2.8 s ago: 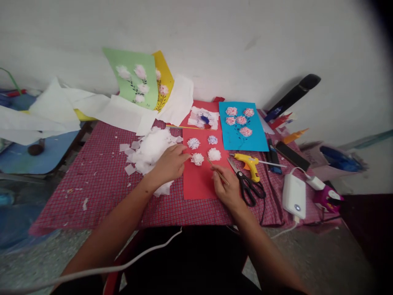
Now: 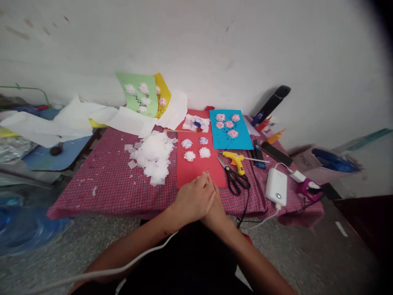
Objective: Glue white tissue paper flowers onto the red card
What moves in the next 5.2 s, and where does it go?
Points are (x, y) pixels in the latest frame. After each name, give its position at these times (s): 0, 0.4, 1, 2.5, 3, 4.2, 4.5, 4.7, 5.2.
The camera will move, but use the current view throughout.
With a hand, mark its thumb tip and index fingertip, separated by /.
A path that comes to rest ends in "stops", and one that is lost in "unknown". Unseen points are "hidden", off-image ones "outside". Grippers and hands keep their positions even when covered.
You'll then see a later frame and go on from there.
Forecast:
small thin wooden paintbrush: (208, 174) (210, 173) (212, 174) hidden (210, 176) (217, 153) (220, 150) (220, 150) (221, 153)
left hand: (214, 193)/(212, 181) (214, 194)/(215, 183) (214, 196)/(217, 187) stops

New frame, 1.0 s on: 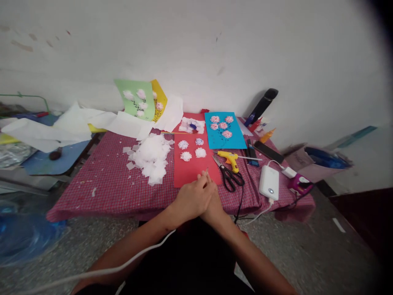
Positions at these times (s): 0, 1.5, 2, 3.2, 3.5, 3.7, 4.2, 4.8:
small thin wooden paintbrush: (207, 172) hidden (206, 175) (212, 152) (214, 149) (214, 150) (215, 152) (215, 154)

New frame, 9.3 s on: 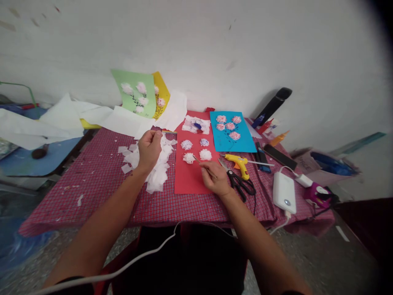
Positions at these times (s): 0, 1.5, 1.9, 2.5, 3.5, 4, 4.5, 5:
small thin wooden paintbrush: (204, 166) (214, 157) (215, 158) (213, 158) (207, 182) (207, 183) (207, 185) (228, 181)
right hand: (205, 169)/(200, 166) (215, 160)/(211, 156) (215, 160)/(211, 157) (211, 161)/(208, 154) (206, 196)/(200, 187) (207, 198)/(200, 188) (208, 201)/(200, 192) (225, 189)/(221, 178)

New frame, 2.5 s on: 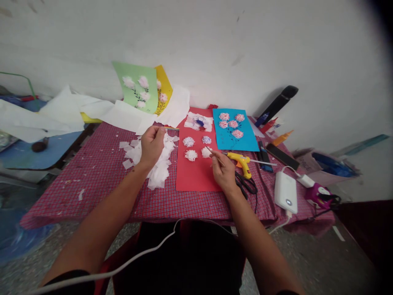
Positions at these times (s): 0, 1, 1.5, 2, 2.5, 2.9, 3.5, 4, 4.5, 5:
small thin wooden paintbrush: (216, 156) (208, 180) (209, 181) (209, 183) (230, 180) (229, 177) (229, 177) (229, 182) stops
right hand: (214, 158)/(211, 152) (208, 193)/(201, 185) (208, 195)/(202, 186) (210, 199)/(202, 189) (227, 187)/(223, 176) (230, 183)/(226, 174) (229, 184)/(226, 175) (227, 185)/(223, 177) (226, 186)/(222, 180) (225, 186)/(221, 182)

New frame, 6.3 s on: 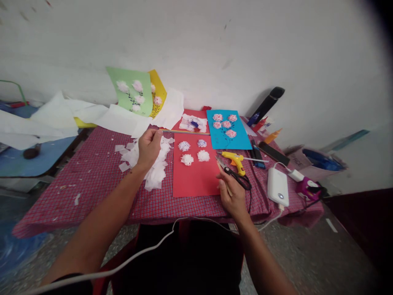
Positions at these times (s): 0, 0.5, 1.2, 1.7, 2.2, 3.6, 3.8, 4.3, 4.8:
small thin wooden paintbrush: (223, 177) (221, 176) (221, 175) (220, 177) (221, 177) (216, 180) (215, 179) (215, 179) (201, 183)
right hand: (222, 183)/(219, 173) (221, 182)/(217, 174) (221, 182)/(218, 175) (221, 183)/(216, 177) (221, 182)/(217, 175) (215, 185)/(210, 178) (215, 186)/(209, 178) (215, 184)/(210, 178) (205, 192)/(197, 184)

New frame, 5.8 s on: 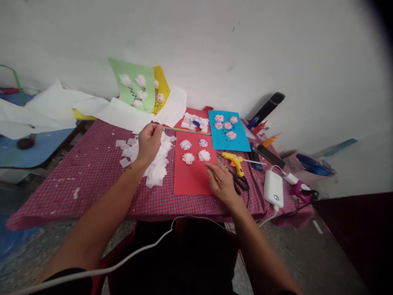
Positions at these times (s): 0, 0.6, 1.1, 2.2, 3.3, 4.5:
small thin wooden paintbrush: (212, 170) (214, 171) (220, 185) (218, 185) (221, 177) (220, 177)
right hand: (210, 171)/(204, 164) (213, 172)/(208, 169) (226, 190)/(224, 194) (224, 190)/(222, 193) (221, 181)/(218, 176) (219, 182)/(217, 177)

